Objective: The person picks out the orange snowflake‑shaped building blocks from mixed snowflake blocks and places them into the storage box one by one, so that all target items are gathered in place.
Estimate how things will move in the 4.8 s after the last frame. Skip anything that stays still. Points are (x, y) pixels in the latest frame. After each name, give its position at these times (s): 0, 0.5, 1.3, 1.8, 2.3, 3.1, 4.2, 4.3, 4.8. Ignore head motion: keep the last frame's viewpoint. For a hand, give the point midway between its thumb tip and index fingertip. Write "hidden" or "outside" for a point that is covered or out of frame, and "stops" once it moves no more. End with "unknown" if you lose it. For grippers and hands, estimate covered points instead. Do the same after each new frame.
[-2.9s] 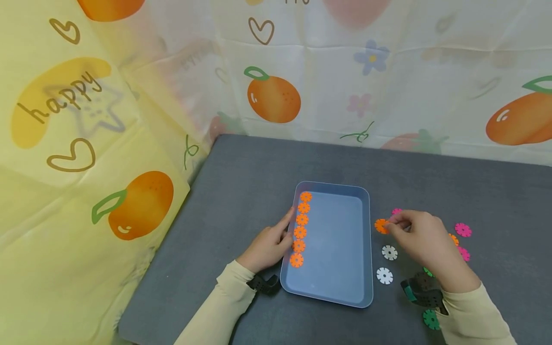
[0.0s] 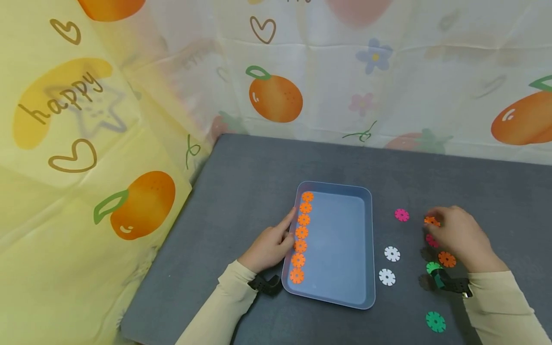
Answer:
orange snowflake block: (432, 221) (423, 224) (380, 198) (338, 196) (323, 197) stops
right hand: (420, 221) (422, 224) (380, 198) (339, 195) (330, 200) (334, 203) (446, 235) (451, 239) (453, 245)

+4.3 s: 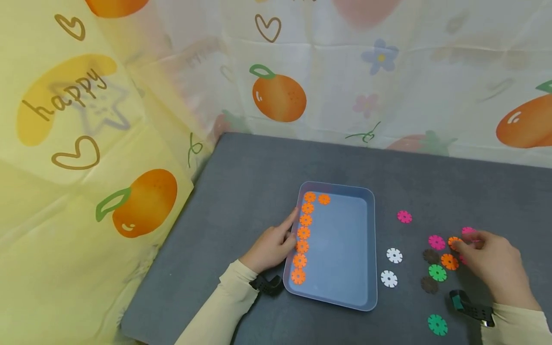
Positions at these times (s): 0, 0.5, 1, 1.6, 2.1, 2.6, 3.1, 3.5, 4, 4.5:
orange snowflake block: (455, 242) (455, 242) (445, 230) (392, 208) (344, 203) (324, 211) stops
right hand: (454, 241) (456, 247) (446, 231) (392, 207) (344, 202) (323, 210) (325, 208) (345, 210) (398, 233) (449, 257)

